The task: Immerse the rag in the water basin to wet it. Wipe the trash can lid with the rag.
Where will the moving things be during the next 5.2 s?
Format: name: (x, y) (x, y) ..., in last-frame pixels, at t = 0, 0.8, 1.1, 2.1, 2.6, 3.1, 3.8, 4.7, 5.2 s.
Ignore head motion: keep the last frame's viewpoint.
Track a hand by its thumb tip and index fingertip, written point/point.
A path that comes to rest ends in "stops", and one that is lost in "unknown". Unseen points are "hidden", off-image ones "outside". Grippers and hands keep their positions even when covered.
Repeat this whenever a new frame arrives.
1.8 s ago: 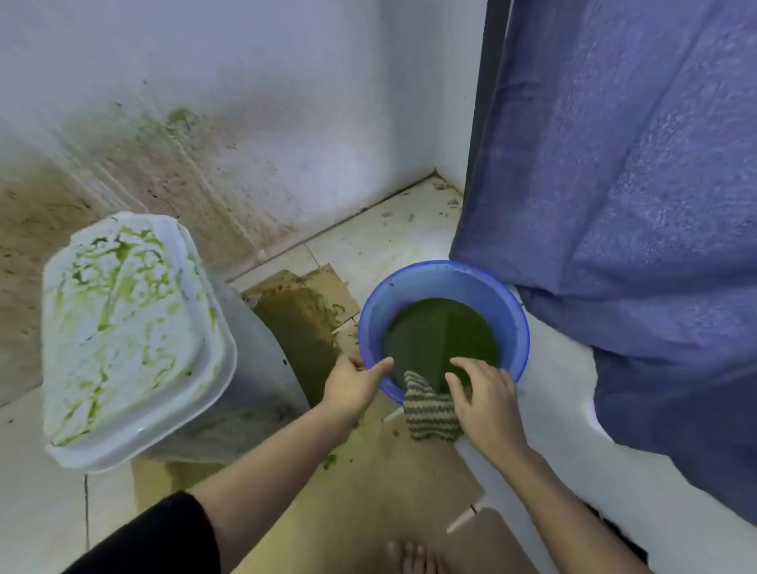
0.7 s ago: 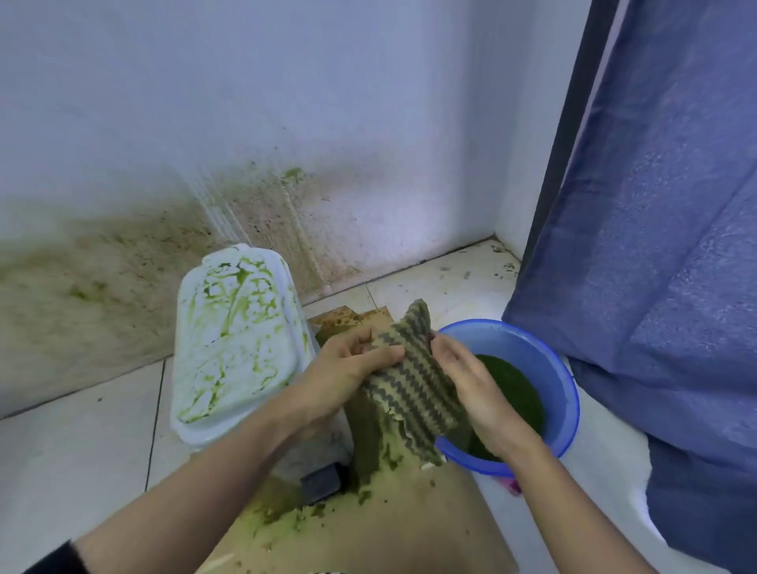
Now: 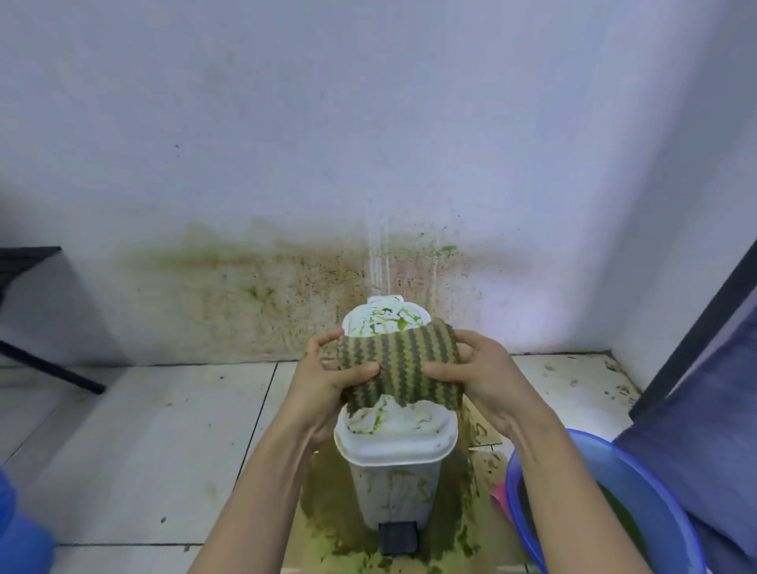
green zigzag-striped rag: (400, 366) (379, 371) (387, 385) (374, 316) (384, 383) (396, 323) (376, 322) (390, 402) (386, 428)
white pedal trash can: (395, 426) (395, 426) (395, 426) (388, 397) (393, 403) (391, 410) stops
left hand: (380, 375)/(349, 334) (349, 353)/(338, 333) (371, 328)/(359, 316) (379, 296)/(362, 282) (398, 390)/(388, 352) (406, 314)/(403, 296) (381, 307)/(372, 297) (389, 406)/(398, 379) (373, 463)/(399, 437)
right hand: (420, 371)/(432, 337) (417, 369)/(415, 371) (438, 368)/(440, 363) (426, 367)/(427, 349) (431, 370)/(428, 351) (444, 365)/(437, 351) (458, 366)/(439, 360) (440, 365)/(438, 363) (436, 369)/(443, 360)

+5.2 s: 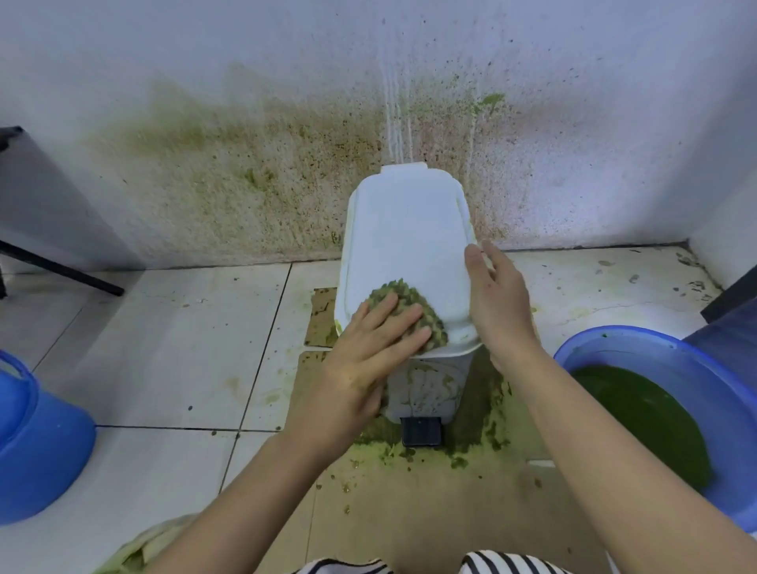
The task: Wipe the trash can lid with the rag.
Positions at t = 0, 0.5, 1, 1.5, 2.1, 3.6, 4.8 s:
green zigzag-striped rag: (402, 312) (349, 234) (342, 287) (337, 302) (360, 351) (448, 256) (463, 219)
left hand: (386, 356)/(420, 324) (349, 190)/(350, 186) (342, 246)/(343, 231) (335, 282)/(338, 259) (363, 375)/(371, 340) (366, 241)/(369, 233) (394, 235)/(372, 209)
right hand: (472, 241)/(481, 235) (416, 239)/(456, 209) (416, 238)/(455, 211) (417, 238)/(455, 213) (457, 253)/(465, 229) (390, 251)/(403, 223) (466, 200)/(461, 184)

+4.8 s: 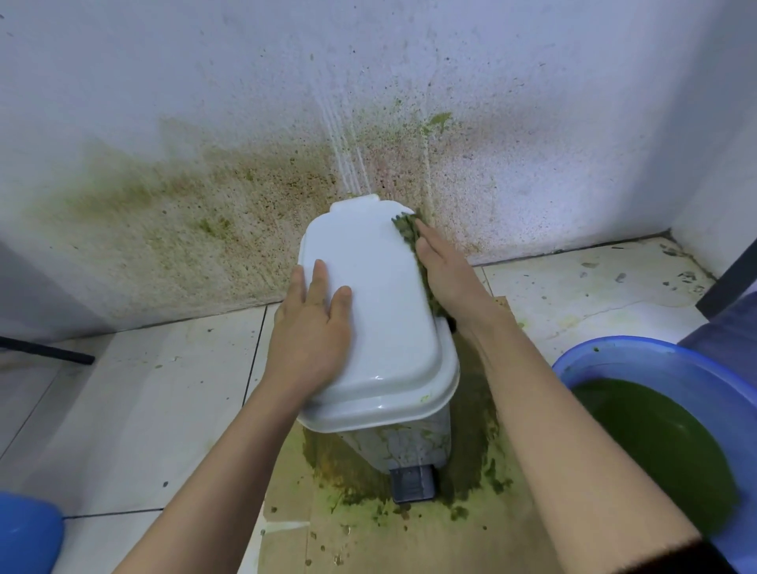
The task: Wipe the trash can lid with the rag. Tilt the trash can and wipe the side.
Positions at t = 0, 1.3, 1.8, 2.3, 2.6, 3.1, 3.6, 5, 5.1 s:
green zigzag-striped rag: (421, 254) (298, 370) (293, 261) (336, 302) (381, 318) (331, 329) (257, 291) (303, 360) (344, 365)
white pedal trash can: (381, 341) (316, 363) (301, 358) (291, 369) (295, 369) (301, 368) (306, 363) stops
left hand: (343, 285)/(320, 257) (276, 282)/(240, 257) (261, 293)/(226, 259) (219, 315)/(212, 282) (215, 316)/(211, 284) (219, 311)/(216, 281) (219, 310)/(220, 279) (230, 303)/(227, 274) (232, 304)/(229, 275)
right hand: (420, 236)/(415, 217) (295, 370)/(299, 326) (291, 269)/(299, 245) (343, 308)/(337, 288) (386, 328)/(382, 308) (337, 340)/(342, 312) (253, 308)/(250, 281) (306, 366)/(310, 334) (348, 371)/(350, 343)

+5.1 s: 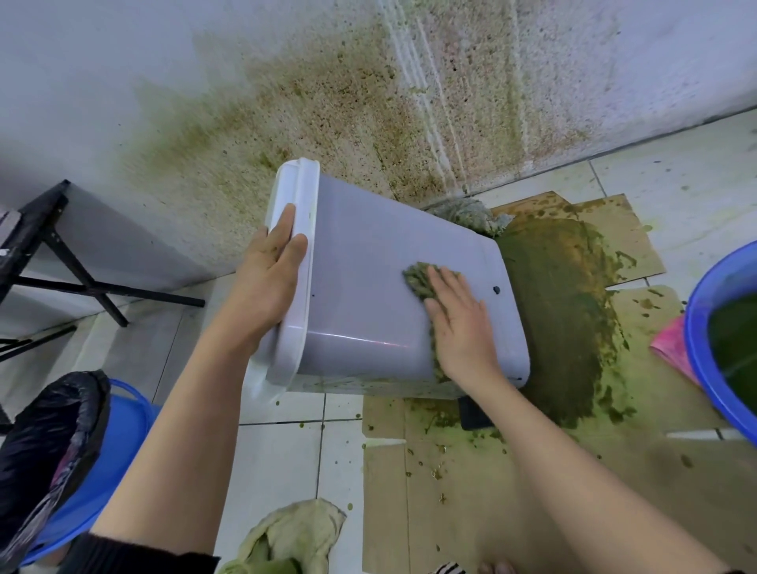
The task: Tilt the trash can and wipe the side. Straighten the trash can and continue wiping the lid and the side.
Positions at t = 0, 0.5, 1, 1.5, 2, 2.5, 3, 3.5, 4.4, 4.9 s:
green zigzag-striped rag: (426, 290) (342, 305) (358, 214) (486, 282) (534, 288) (518, 354) (398, 218) (393, 259) (529, 104) (493, 216)
white pedal trash can: (388, 290) (395, 290) (386, 290) (383, 290) (386, 288) (391, 286) (382, 283) (379, 282) (441, 252) (456, 260)
left hand: (297, 232)/(290, 201) (304, 230)/(296, 199) (295, 236)/(289, 206) (289, 238)/(282, 206) (294, 238)/(287, 206) (309, 230)/(303, 198) (290, 224)/(294, 201) (300, 217)/(301, 192) (432, 205)/(446, 161) (361, 195)/(359, 180)
right hand: (432, 296)/(431, 266) (327, 329)/(324, 285) (350, 213)/(360, 185) (494, 277)/(488, 256) (538, 275)/(539, 254) (530, 349)/(518, 333) (371, 161)/(356, 147) (367, 209)/(351, 199) (528, 19)/(502, 6) (487, 209)/(491, 154)

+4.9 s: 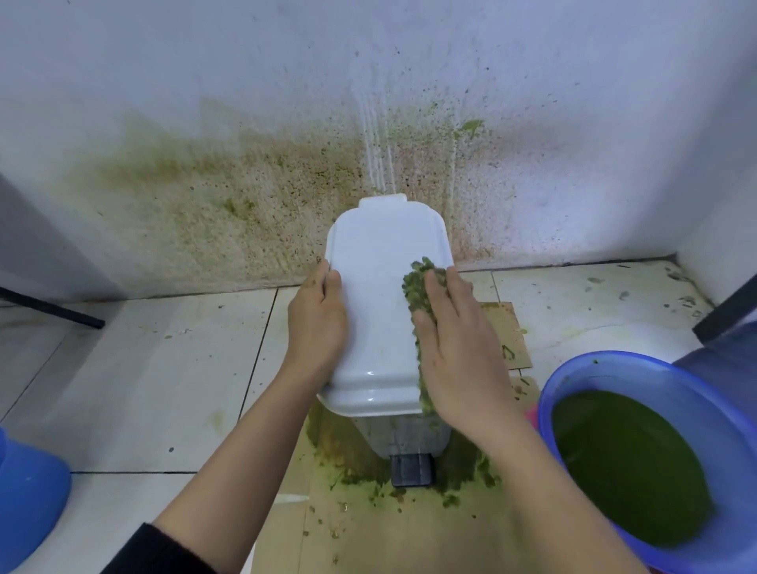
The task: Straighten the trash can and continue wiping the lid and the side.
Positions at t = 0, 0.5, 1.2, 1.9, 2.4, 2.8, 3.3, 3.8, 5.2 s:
green zigzag-striped rag: (423, 305) (385, 253) (358, 239) (415, 268) (398, 305) (414, 346) (450, 384) (489, 426) (554, 315)
left hand: (331, 270)/(328, 256) (318, 271)/(339, 270) (395, 222)/(366, 202) (439, 254)/(450, 238) (419, 298)/(430, 273) (430, 359)/(452, 333) (403, 266)/(407, 247) (399, 294)/(392, 269) (426, 308)/(428, 272)
right hand: (423, 305)/(430, 267) (349, 247)/(362, 214) (474, 308)/(458, 293) (499, 318)/(472, 294) (503, 319)/(473, 299) (507, 316)/(463, 299) (440, 265)/(456, 242) (525, 304)/(503, 295) (562, 293)/(537, 278)

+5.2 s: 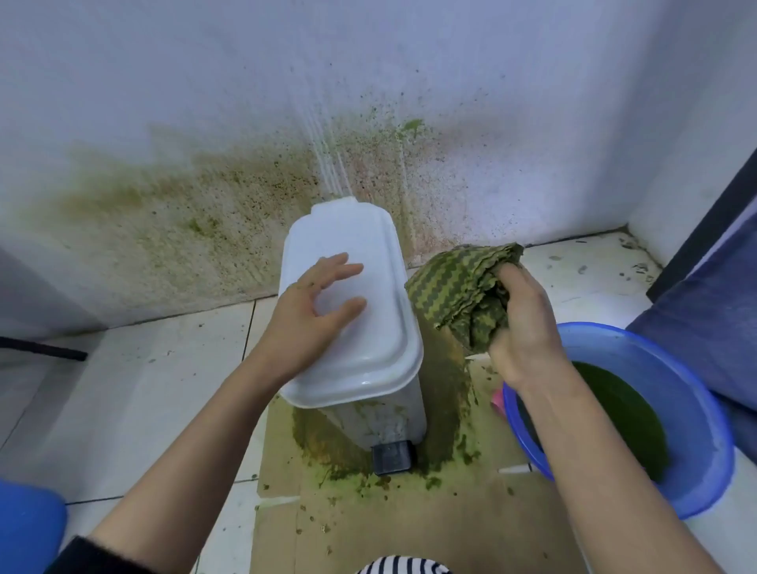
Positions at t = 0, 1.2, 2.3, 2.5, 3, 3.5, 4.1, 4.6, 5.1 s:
green zigzag-striped rag: (466, 291) (285, 217) (323, 250) (377, 215) (400, 309) (405, 321) (333, 305) (282, 331) (283, 288)
white pedal trash can: (355, 325) (355, 325) (355, 325) (354, 324) (348, 322) (345, 323) (334, 334) (327, 338) (314, 337)
left hand: (364, 299)/(364, 266) (258, 170)/(271, 173) (247, 265)/(260, 261) (324, 286)/(325, 265) (317, 282)/(322, 263) (313, 276)/(321, 263) (274, 313)/(281, 289) (230, 342)/(266, 320) (280, 253)/(272, 257)
right hand: (487, 270)/(465, 259) (332, 203)/(341, 179) (326, 262)/(316, 240) (379, 210)/(379, 198) (410, 309)/(400, 293) (410, 325)/(409, 303) (350, 314)/(348, 292) (248, 331)/(259, 303) (320, 283)/(335, 256)

